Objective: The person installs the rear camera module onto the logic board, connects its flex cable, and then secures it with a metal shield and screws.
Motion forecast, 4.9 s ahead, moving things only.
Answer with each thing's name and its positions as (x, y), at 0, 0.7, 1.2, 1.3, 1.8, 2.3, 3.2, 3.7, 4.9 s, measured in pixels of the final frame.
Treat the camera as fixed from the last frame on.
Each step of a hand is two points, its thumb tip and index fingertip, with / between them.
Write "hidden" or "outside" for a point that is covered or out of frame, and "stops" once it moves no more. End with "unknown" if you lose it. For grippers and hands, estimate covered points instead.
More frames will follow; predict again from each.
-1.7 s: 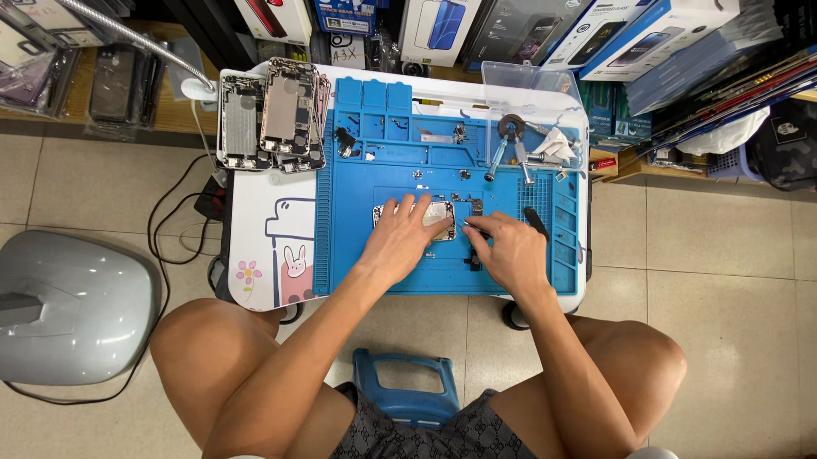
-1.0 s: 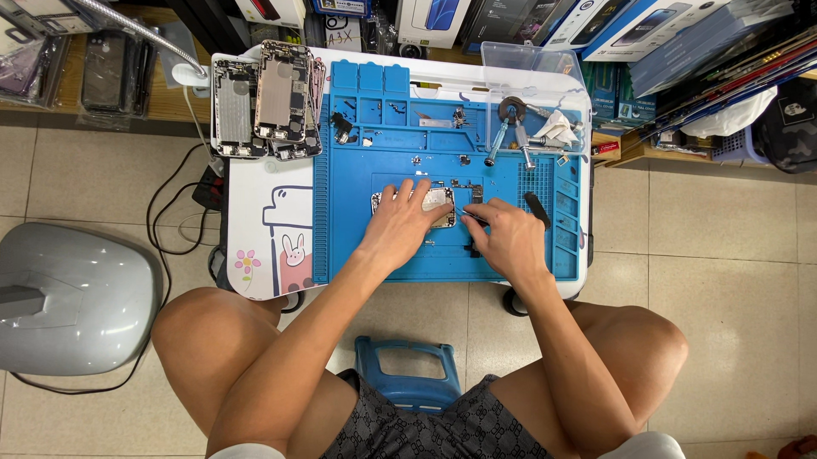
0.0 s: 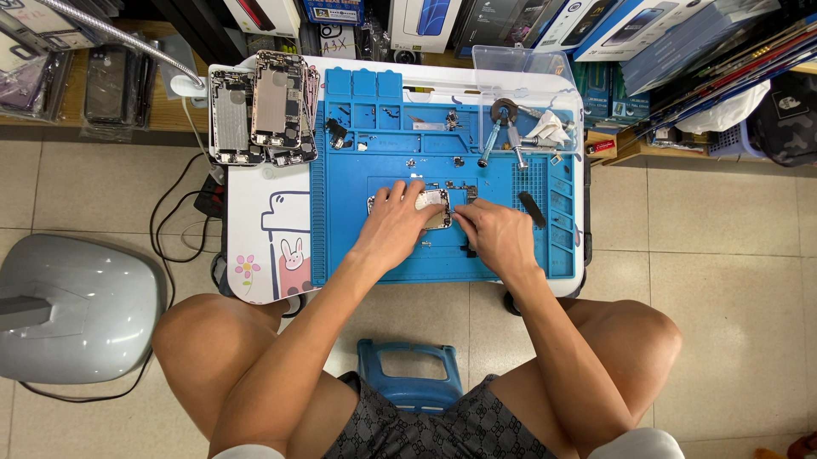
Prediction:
curved metal tweezers: (465, 218) (480, 206) (476, 185) (470, 186) (460, 187) (460, 188) (461, 188) (458, 189) (454, 191)
tiny dark phone component: hidden (453, 196) (439, 176) (437, 176) (438, 177) (439, 178) (438, 177) (439, 179) (444, 185)
left hand: (421, 231)/(436, 212) (445, 201)/(456, 191) (443, 183)/(440, 161) (440, 182)/(436, 159) (439, 185)/(434, 164) (439, 185)/(437, 167) (436, 185)/(436, 168) stops
right hand: (460, 211)/(458, 212) (468, 200)/(455, 199) (468, 180)/(460, 171) (462, 182)/(455, 171) (452, 184)/(445, 174) (454, 185)/(448, 174) (455, 188)/(451, 176) (449, 191)/(448, 179) (455, 193)/(452, 182)

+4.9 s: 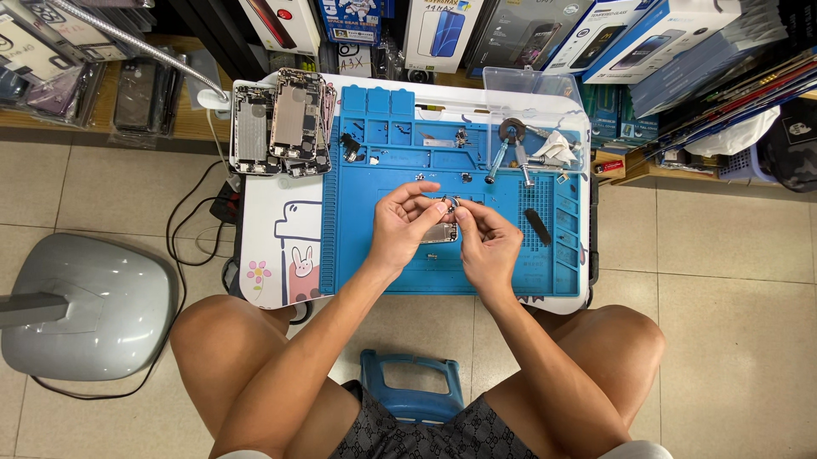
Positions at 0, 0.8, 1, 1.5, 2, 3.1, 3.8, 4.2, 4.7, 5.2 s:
curved metal tweezers: (461, 208) (481, 223) (479, 222) (481, 222) (476, 217) (450, 209) stops
tiny dark phone component: (451, 201) (457, 211) (452, 212) (459, 211) (448, 205) (435, 200) stops
left hand: (445, 208)/(441, 185) (452, 221)/(457, 206) (450, 221)/(451, 203) (455, 218)/(460, 205) (439, 201)/(442, 196) (435, 205)/(434, 199) stops
right hand: (462, 210)/(459, 200) (454, 221)/(454, 209) (460, 220)/(456, 214) (463, 219)/(460, 217) (448, 212)/(451, 205) (449, 213)/(438, 199) stops

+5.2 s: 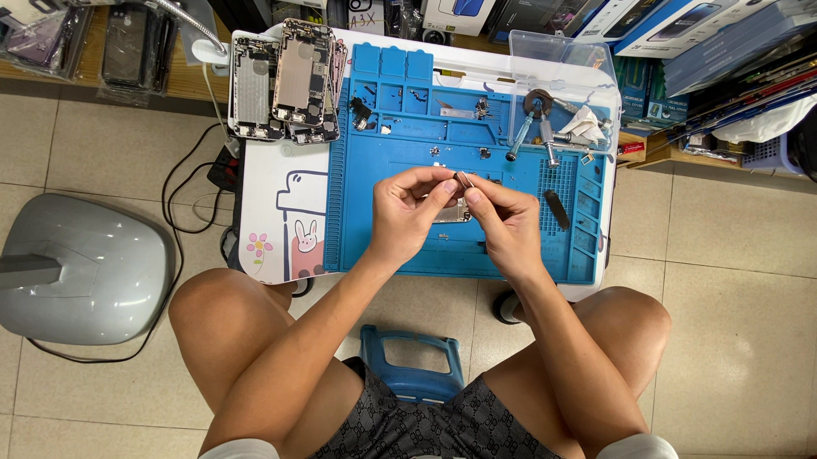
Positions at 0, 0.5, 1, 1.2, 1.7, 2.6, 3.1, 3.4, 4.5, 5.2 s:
curved metal tweezers: (470, 187) (467, 188) (468, 190) (470, 188) (501, 177) (486, 189) (492, 199) (494, 200) (513, 197) (559, 187)
tiny dark phone component: (457, 176) (454, 177) (455, 179) (456, 177) (461, 176) (469, 183) (466, 181) (467, 181) (483, 197) hidden
left hand: (457, 185)/(457, 175) (455, 185)/(455, 174) (455, 188)/(455, 177) (455, 186)/(454, 177) (463, 183)/(466, 180) (469, 190)/(470, 185) (462, 187)/(466, 186) (463, 185)/(469, 187) (483, 200)/(490, 201) (411, 132)/(409, 133)
right hand: (468, 192)/(461, 172) (468, 193)/(460, 175) (468, 195)/(460, 176) (471, 194)/(463, 177) (500, 177)/(491, 165) (479, 185)/(470, 181) (477, 184)/(466, 187) (476, 183)/(467, 190) (491, 193)/(487, 194) (540, 170)/(538, 160)

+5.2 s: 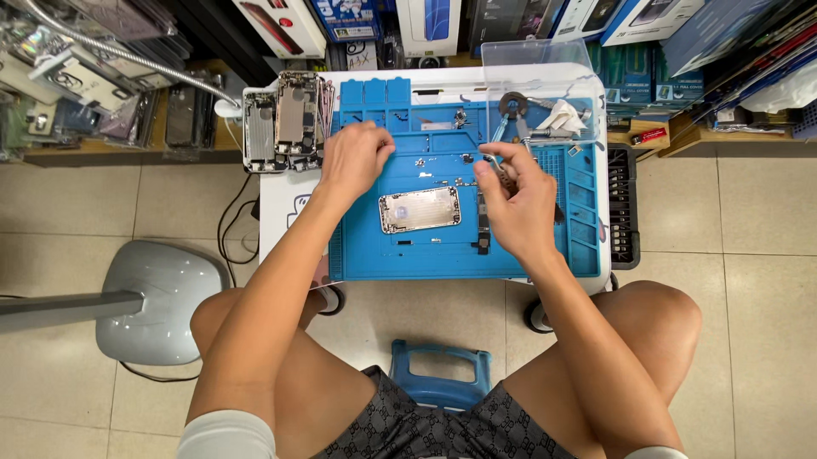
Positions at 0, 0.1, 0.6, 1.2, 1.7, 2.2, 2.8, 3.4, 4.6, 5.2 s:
curved metal tweezers: (503, 176) (503, 177) (537, 158) (520, 165) (529, 165) (528, 163) (519, 182) (578, 180) (549, 191) (540, 198)
left hand: (389, 149)/(387, 150) (385, 146)/(383, 150) (379, 149)/(377, 155) (383, 142)/(381, 139) (374, 146)/(376, 155) (372, 155)/(374, 161) (377, 155)/(379, 159) (382, 160)/(380, 159) (395, 230)/(390, 191) (398, 224)/(396, 201)
right hand: (480, 163)/(481, 154) (479, 166)/(478, 156) (522, 149)/(520, 141) (504, 160)/(504, 152) (514, 156)/(511, 151) (515, 158)/(514, 151) (504, 178)/(502, 169) (560, 174)/(556, 167) (553, 194)/(537, 181) (531, 194)/(529, 186)

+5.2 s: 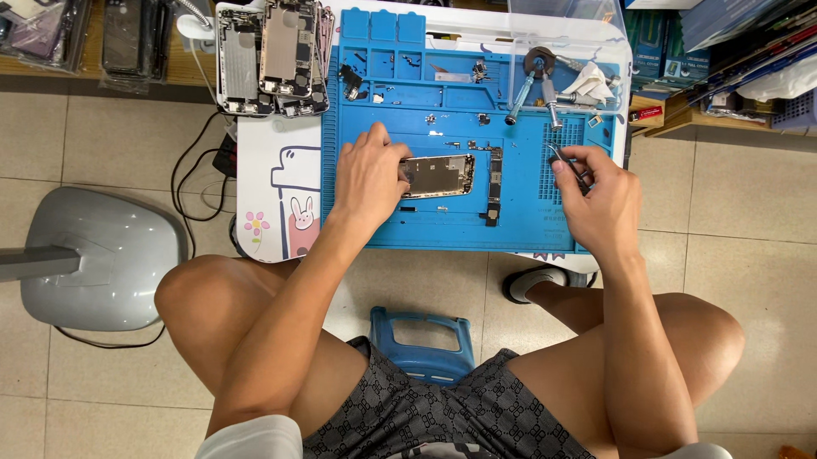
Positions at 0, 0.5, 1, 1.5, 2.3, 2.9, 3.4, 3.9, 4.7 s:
gold phone back housing: (429, 176) (435, 179) (453, 162) (448, 173) (442, 172) (457, 158) (461, 150) (461, 150) (473, 161)
curved metal tweezers: (573, 170) (551, 174) (534, 158) (542, 158) (535, 160) (560, 164) (566, 160) (558, 161) (549, 163)
left hand: (403, 188)/(403, 161) (406, 172)/(411, 167) (424, 165)/(429, 146) (420, 172)/(423, 153) (421, 168)/(431, 148) (427, 173)/(433, 144) (434, 160)/(424, 132) (431, 147)/(427, 140) (435, 164)/(433, 148)
right hand: (565, 164)/(561, 155) (530, 173)/(526, 171) (517, 160)/(503, 171) (508, 158)/(503, 154) (499, 168)/(500, 156) (521, 156)/(528, 147) (524, 155)/(533, 143) (520, 158)/(525, 146) (518, 157)/(522, 153)

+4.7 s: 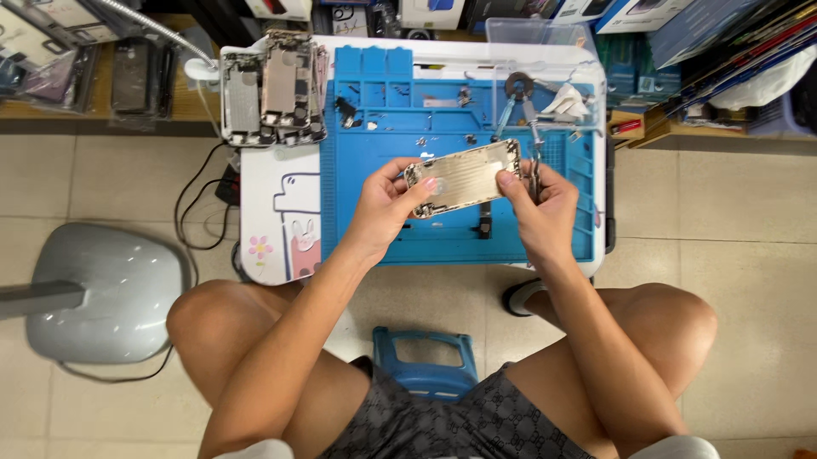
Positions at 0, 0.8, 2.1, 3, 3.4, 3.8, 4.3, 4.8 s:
gold phone back housing: (463, 179) (464, 178) (465, 175) (461, 181) (457, 179) (455, 176) (454, 196) (455, 201)
curved metal tweezers: (535, 177) (539, 179) (536, 187) (524, 185) (514, 182) (514, 186) (511, 238) (508, 241)
left hand: (428, 183)/(425, 169) (446, 186)/(441, 176) (430, 177)/(437, 182) (439, 182)/(441, 183) (434, 178)/(436, 182) (425, 176)/(422, 180) (416, 172)/(411, 190) (418, 176)/(421, 185)
right hand: (505, 173)/(509, 169) (504, 172)/(507, 172) (506, 176)/(510, 181) (493, 179)/(500, 181) (488, 177)/(492, 176) (489, 179)/(486, 174) (519, 208)/(499, 202) (519, 207)/(498, 204)

